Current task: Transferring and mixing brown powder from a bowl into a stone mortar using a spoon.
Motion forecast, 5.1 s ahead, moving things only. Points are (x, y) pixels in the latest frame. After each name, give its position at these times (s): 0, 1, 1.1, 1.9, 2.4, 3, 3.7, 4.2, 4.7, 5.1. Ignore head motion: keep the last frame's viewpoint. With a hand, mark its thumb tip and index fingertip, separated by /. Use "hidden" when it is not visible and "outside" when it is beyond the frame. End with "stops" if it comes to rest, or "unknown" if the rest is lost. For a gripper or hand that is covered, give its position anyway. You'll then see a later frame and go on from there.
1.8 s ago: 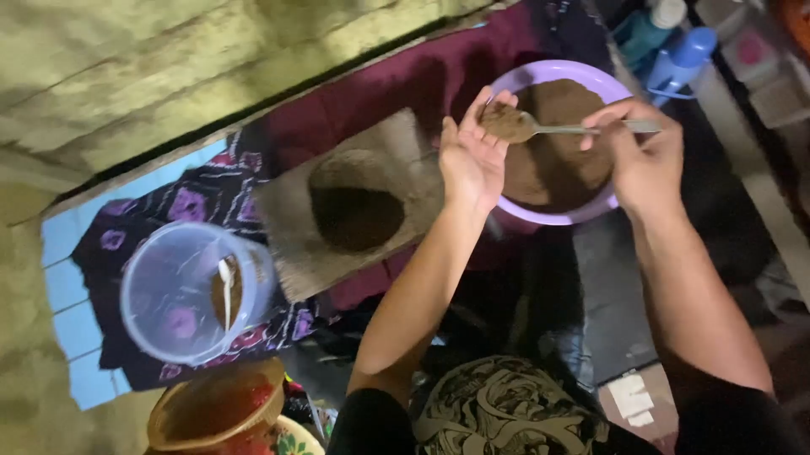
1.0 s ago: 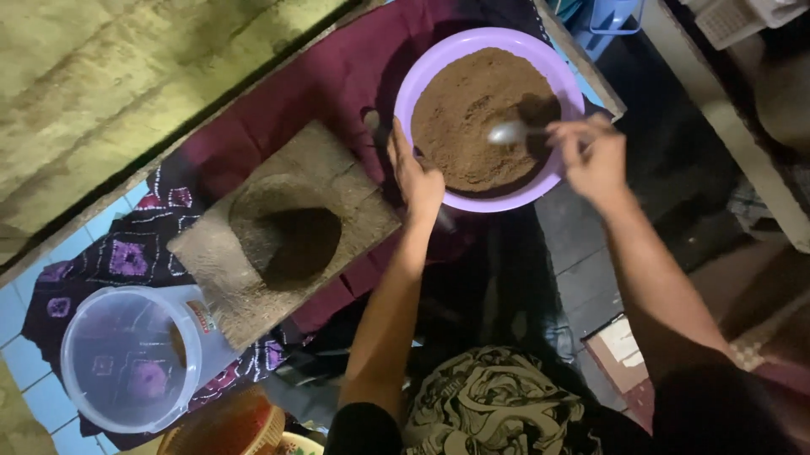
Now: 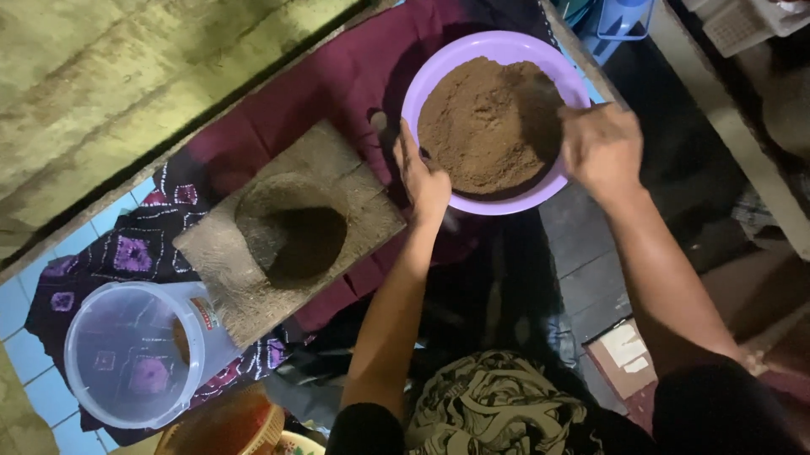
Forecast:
metal spoon: (561, 111) (532, 98) (507, 128) (563, 137) (513, 123) (552, 137) (528, 117) (489, 168) (548, 80) (505, 105)
right hand: (566, 121)/(559, 119) (532, 118)/(531, 119) (516, 146)/(513, 150) (566, 148)/(567, 152) (520, 136)/(517, 139) (555, 156)/(548, 159) (545, 117)/(525, 124) (502, 169)/(488, 167) (546, 76)/(537, 65) (512, 99)/(508, 112)

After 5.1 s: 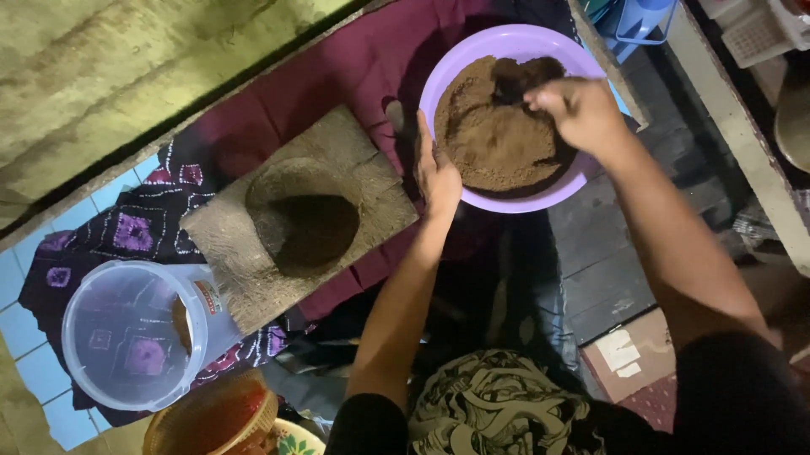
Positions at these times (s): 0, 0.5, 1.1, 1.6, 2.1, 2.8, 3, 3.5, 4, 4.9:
metal spoon: (529, 97) (556, 128) (571, 114) (573, 140) (546, 114) (512, 140) (479, 123) (549, 105) (559, 115) (543, 127)
right hand: (538, 92)/(531, 105) (561, 133)/(555, 135) (587, 110)/(577, 115) (559, 142)/(551, 160) (546, 135)/(540, 129) (520, 158)/(510, 161) (490, 144)/(476, 136) (551, 123)/(555, 121) (557, 134)/(555, 140) (548, 145)/(541, 149)

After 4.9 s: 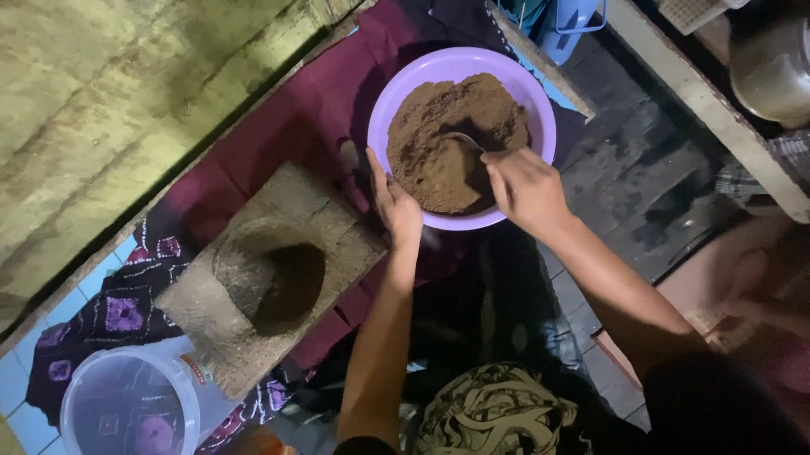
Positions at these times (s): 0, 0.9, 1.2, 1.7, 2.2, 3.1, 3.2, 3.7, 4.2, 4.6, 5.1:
metal spoon: (478, 148) (485, 165) (518, 151) (492, 181) (504, 139) (495, 161) (498, 178) (465, 163) (469, 106) (488, 132) (482, 161)
right hand: (486, 164)/(483, 168) (481, 170)/(487, 175) (512, 151)/(522, 153) (482, 178)/(484, 181) (507, 121)/(500, 136) (483, 155)/(491, 167) (497, 169)/(502, 178) (460, 162)/(459, 163) (484, 109)/(469, 111) (493, 142)/(484, 140) (489, 161)/(480, 161)

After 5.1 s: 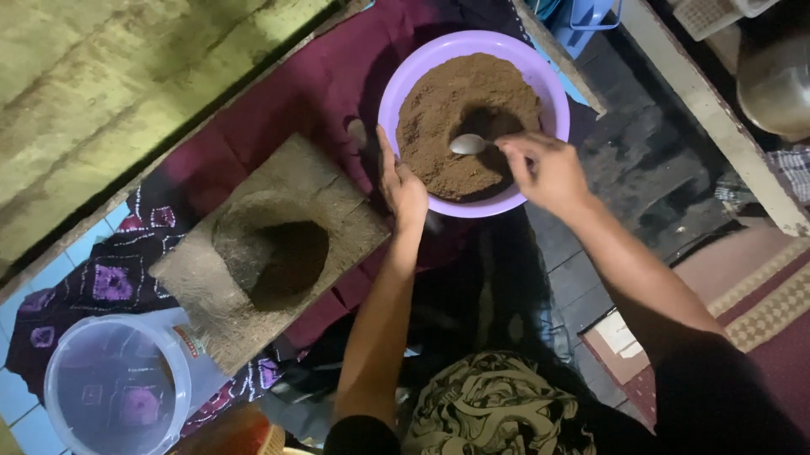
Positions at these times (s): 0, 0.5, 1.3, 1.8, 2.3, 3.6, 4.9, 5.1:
metal spoon: (499, 145) (523, 121) (298, 247) (291, 268) (268, 288) (319, 251) (260, 198) (262, 206)
left hand: (396, 162)/(380, 128) (396, 143)/(372, 113) (230, 249)/(186, 232) (225, 263)/(180, 256) (226, 261)/(177, 259) (224, 264)/(177, 257) (156, 273)/(178, 228) (198, 257)/(224, 211)
right hand: (506, 146)/(497, 146) (564, 103)/(552, 115) (300, 257)/(316, 258) (310, 258)/(288, 277) (301, 300)/(276, 313) (348, 251)/(342, 251) (273, 163)/(268, 176) (273, 169)/(273, 179)

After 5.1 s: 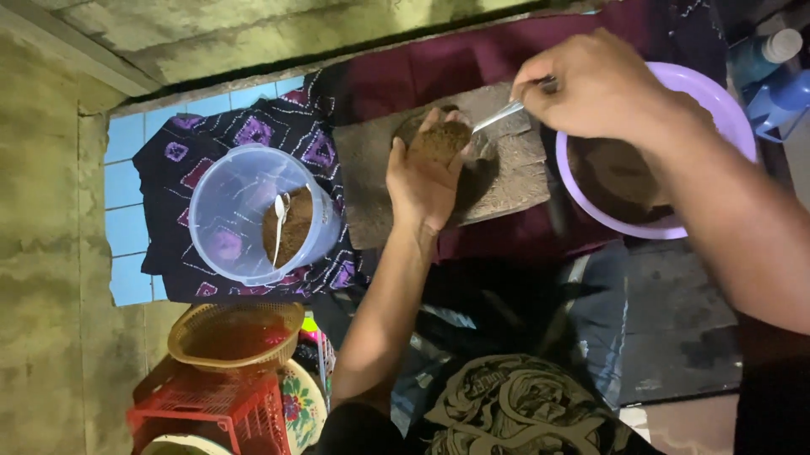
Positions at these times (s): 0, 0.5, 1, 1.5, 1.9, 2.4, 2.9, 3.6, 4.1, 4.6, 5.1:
metal spoon: (494, 118) (526, 122) (743, 112) (717, 195) (739, 167) (754, 173) (693, 170) (635, 168) (652, 122) (710, 172) (735, 134)
left hand: (395, 138)/(436, 113) (422, 126)/(473, 93) (617, 71)/(652, 59) (587, 153)/(605, 102) (579, 157)/(593, 105) (583, 152)/(595, 106) (574, 152)/(585, 103) (559, 139)/(557, 106) (552, 142)/(551, 113) (555, 144)/(554, 114) (557, 151)/(554, 111)
right hand: (534, 89)/(516, 100) (557, 101)/(544, 109) outside/(790, 99) (768, 227)/(746, 208) (769, 179)/(767, 190) (776, 205)/(775, 207) (705, 208)/(708, 198) (652, 193)/(643, 175) (660, 151)/(652, 156) (722, 215)/(722, 209) (747, 165)/(753, 144)

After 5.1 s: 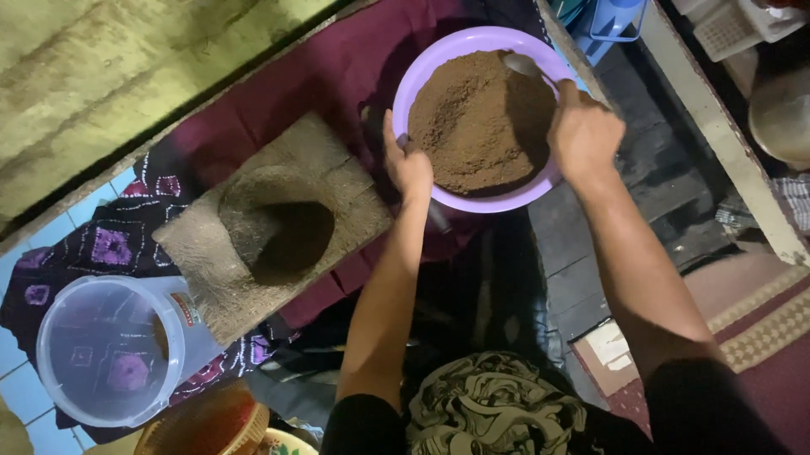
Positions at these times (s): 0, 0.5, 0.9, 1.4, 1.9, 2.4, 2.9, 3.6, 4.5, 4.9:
metal spoon: (548, 81) (493, 171) (540, 117) (527, 124) (541, 123) (507, 125) (546, 104) (514, 131) (517, 74) (518, 105)
right hand: (569, 108)/(566, 85) (526, 193)/(517, 189) (553, 127)/(566, 149) (546, 155)/(543, 153) (549, 133)/(541, 134) (518, 120)/(508, 116) (572, 139)/(578, 155) (520, 126)/(514, 123) (546, 100)/(534, 97) (561, 100)/(521, 102)

